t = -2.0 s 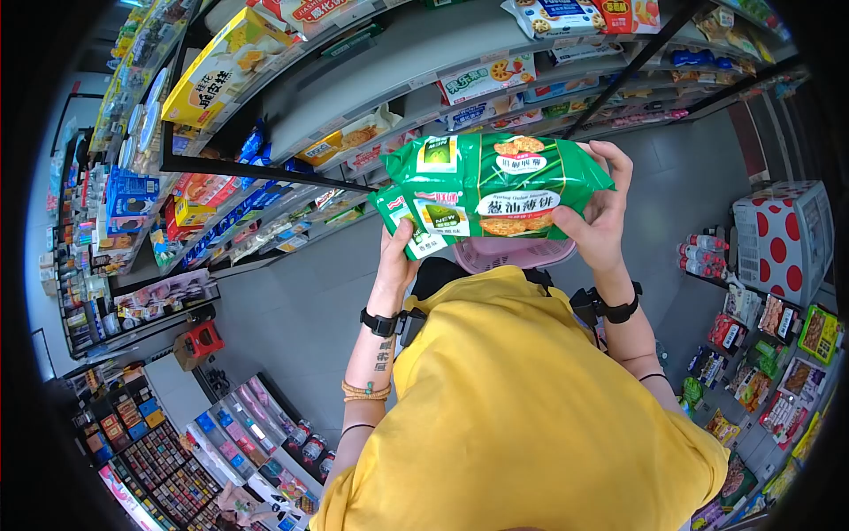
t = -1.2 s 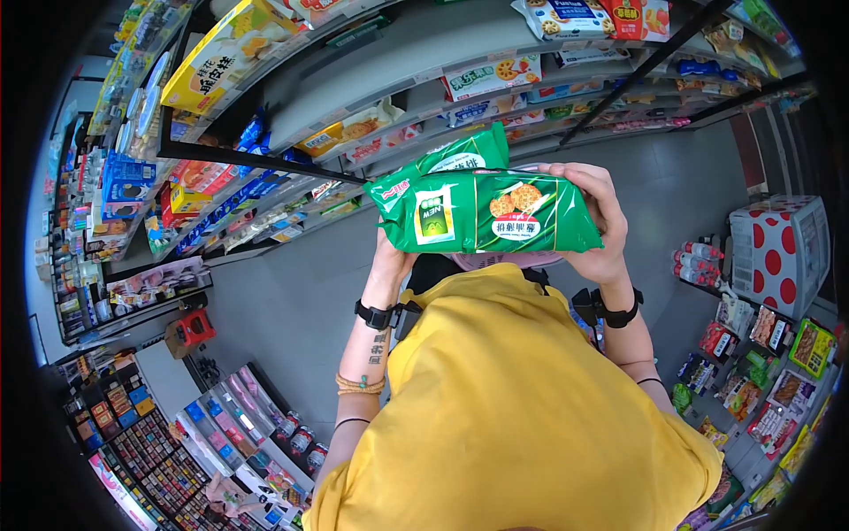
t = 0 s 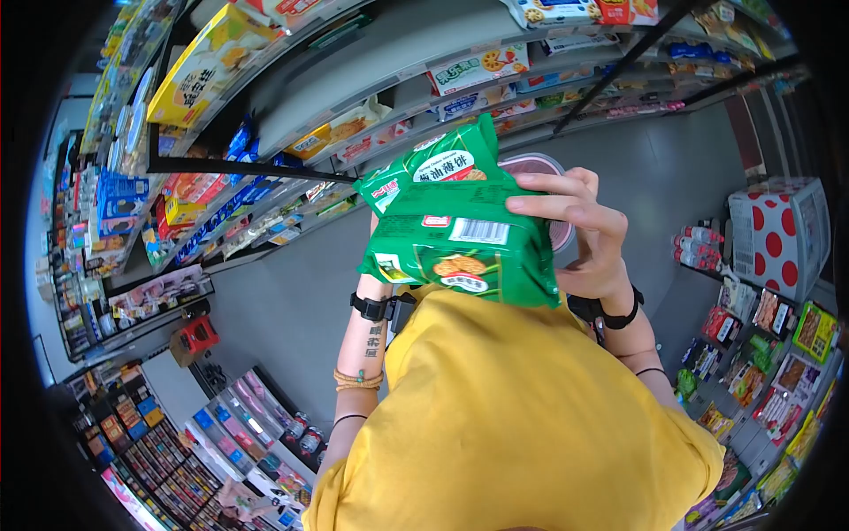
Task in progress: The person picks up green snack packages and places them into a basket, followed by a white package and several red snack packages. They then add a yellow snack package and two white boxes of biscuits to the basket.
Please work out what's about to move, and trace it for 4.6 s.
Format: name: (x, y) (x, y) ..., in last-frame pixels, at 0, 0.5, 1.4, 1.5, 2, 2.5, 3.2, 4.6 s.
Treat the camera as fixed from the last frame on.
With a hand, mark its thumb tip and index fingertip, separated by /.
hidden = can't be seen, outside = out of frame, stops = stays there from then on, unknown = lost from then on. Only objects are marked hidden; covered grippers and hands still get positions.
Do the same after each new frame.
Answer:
green spring onion biscuit pack: (460, 242) (455, 249) (466, 252) (472, 248) (487, 237) (511, 244) (584, 309) (454, 319)
green spring onion biscuit pack: (435, 161) (444, 166) (409, 163) (414, 162) (421, 156) (447, 163) (539, 226) (428, 217)
left hand: (397, 220)/(401, 191) (401, 223)/(404, 197) (374, 228)/(376, 177) (379, 229)/(378, 175) (402, 230)/(390, 166) (419, 235)/(413, 176) (514, 293)/(495, 226) (380, 280)/(396, 201)
right hand: (521, 259)/(554, 212) (502, 292)/(526, 256) (553, 245)/(559, 246) (551, 244)/(556, 239) (537, 233)/(566, 207) (563, 241)/(593, 224) (633, 308)/(657, 312) (524, 339)/(523, 355)

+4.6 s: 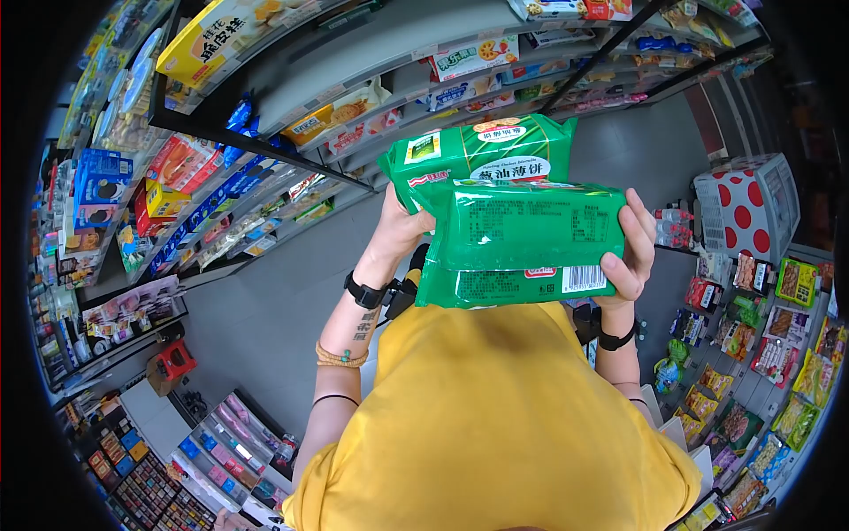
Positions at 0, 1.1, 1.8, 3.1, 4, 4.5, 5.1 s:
green spring onion biscuit pack: (521, 243) (668, 238) (642, 243) (519, 325) (523, 300) (526, 267) (531, 271)
green spring onion biscuit pack: (480, 155) (483, 225) (475, 236) (483, 209) (475, 209) (441, 233) (451, 240)
left hand: (442, 211)/(436, 151) (401, 245)/(441, 199) (417, 263)/(432, 214) (402, 255)/(435, 227) (441, 277)/(444, 216) (457, 250)/(442, 206) (475, 266)/(446, 220)
right hand: (589, 252)/(602, 253) (631, 300)/(650, 250) (610, 312)/(625, 254) (605, 298)/(577, 257) (621, 260)/(576, 225) (607, 218)/(571, 206) (603, 216)/(566, 208)

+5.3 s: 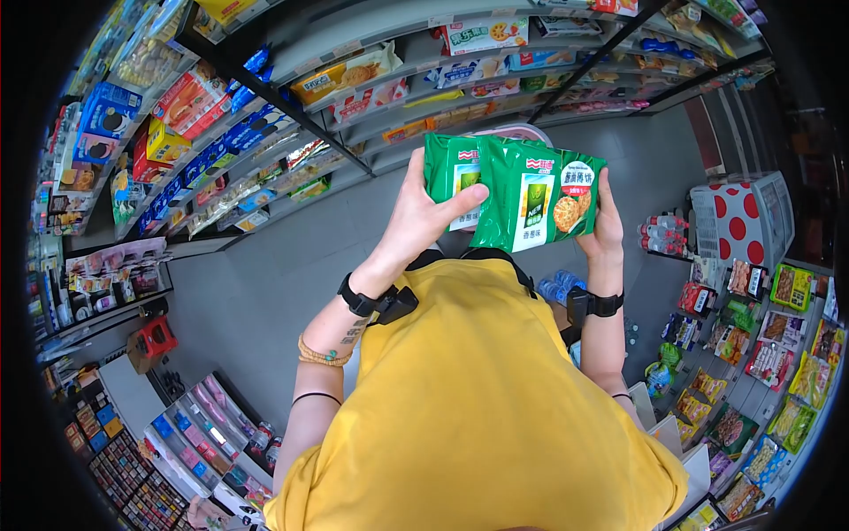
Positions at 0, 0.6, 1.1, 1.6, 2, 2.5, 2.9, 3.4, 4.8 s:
green spring onion biscuit pack: (541, 195) (542, 200) (541, 217) (538, 197) (509, 196) (481, 201) stops
green spring onion biscuit pack: (458, 170) (465, 170) (494, 198) hidden hidden hidden hidden hidden hidden
left hand: (485, 190)/(455, 154) (490, 189)/(470, 155) (500, 201)/(497, 188) (504, 196)/(488, 193) (432, 247)/(430, 252) (429, 335)/(431, 337) (443, 343)/(446, 346) (421, 298)/(421, 304) (412, 296)/(413, 299)
right hand: (606, 171)/(571, 162) (606, 181)/(572, 172) (575, 215)/(559, 197) (558, 190)/(546, 184) (518, 189)/(517, 176) (490, 193)/(492, 184) (491, 197)/(489, 192) (502, 95)/(497, 96) (475, 2)/outside

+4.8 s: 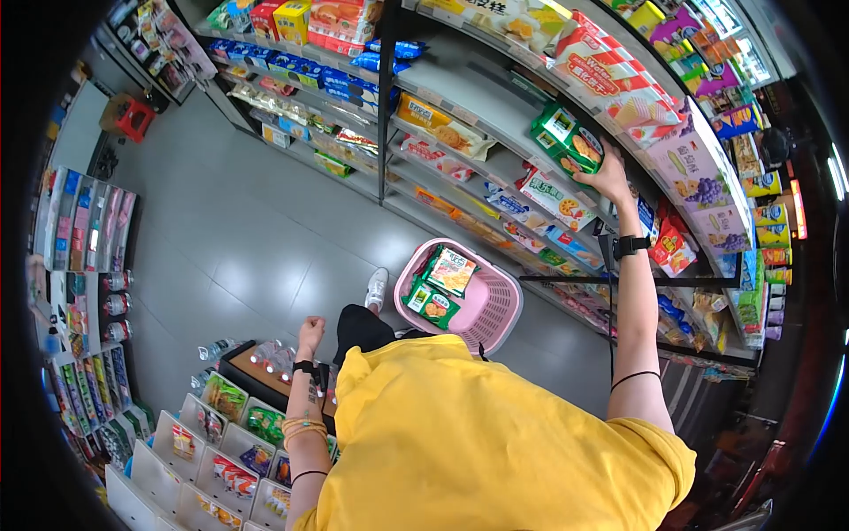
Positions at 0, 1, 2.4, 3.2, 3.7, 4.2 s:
green spring onion biscuit pack: (568, 141) (589, 295) (587, 321) (438, 307) stops
left hand: (322, 319)/(320, 320) (560, 286)/(564, 238) (574, 324)/(595, 287) (313, 333)/(305, 330) (316, 330)/(308, 327) (332, 308)/(323, 302)
right hand: (577, 177)/(602, 136) (573, 325)/(644, 308) (601, 336)/(598, 313) (454, 305)/(458, 302) (446, 307)/(450, 299) (449, 314)/(458, 308)

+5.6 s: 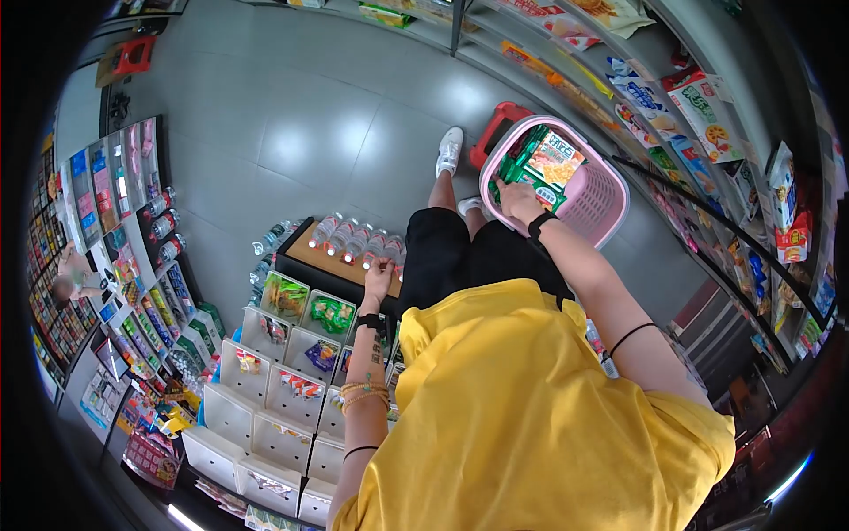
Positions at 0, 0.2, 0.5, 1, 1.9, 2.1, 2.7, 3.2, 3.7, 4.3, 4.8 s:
white and blue snack pack: (783, 183) (783, 183) (783, 183) (783, 183) (783, 183) (783, 183) (783, 183) (781, 182) (779, 162) (599, 284) (569, 297)
left hand: (391, 261)/(389, 262) (393, 268)/(391, 270) (389, 268)/(387, 269) (387, 266)/(385, 266) (375, 259)/(373, 258) (377, 258)/(370, 256) (388, 223)/(383, 222) (408, 222)/(402, 219) (409, 273)/(402, 273) (403, 269)/(394, 265) (417, 241)/(410, 236)
right hand: (508, 200)/(497, 176) (507, 198)/(502, 182) (511, 197)/(510, 190) (519, 216)/(518, 195) (546, 206)/(586, 204) (543, 205)/(552, 196) (617, 207)/(618, 206) (796, 218)/(796, 235) (790, 203)/(792, 208) (616, 307)/(616, 293) (585, 310)/(584, 301)

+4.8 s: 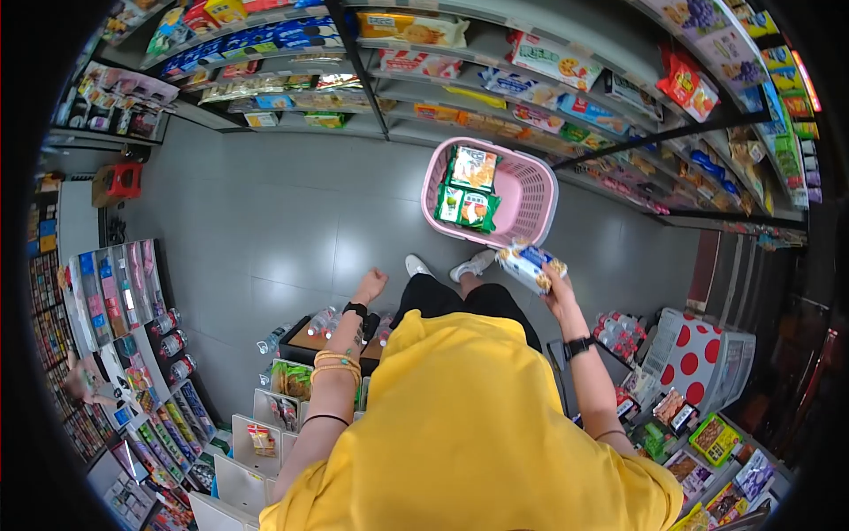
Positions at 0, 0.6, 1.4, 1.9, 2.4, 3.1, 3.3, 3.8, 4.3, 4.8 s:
white and blue snack pack: (531, 265) (515, 187) (511, 199) stops
red and white strawberry snack pack: (687, 85) (687, 85) (687, 85) (687, 85) (687, 85) (686, 90) (688, 92) (696, 137) (710, 194) (718, 202)
left hand: (387, 275)/(381, 275) (400, 318)/(398, 321) (446, 278)/(442, 280) (454, 264)/(450, 264) (568, 190)/(562, 185) (696, 96)/(671, 69) (694, 99)/(682, 80) (691, 146)/(685, 117) (683, 53)/(671, 45) (680, 54)/(674, 52)
right hand: (546, 264)/(545, 261) (516, 191)/(533, 197) (704, 154)/(693, 160) (813, 332)/(812, 318) (641, 226)/(638, 211) (680, 229)/(677, 222) (683, 210)/(679, 201) (719, 169)/(720, 142) (728, 204)/(725, 193) (735, 214)/(733, 203)

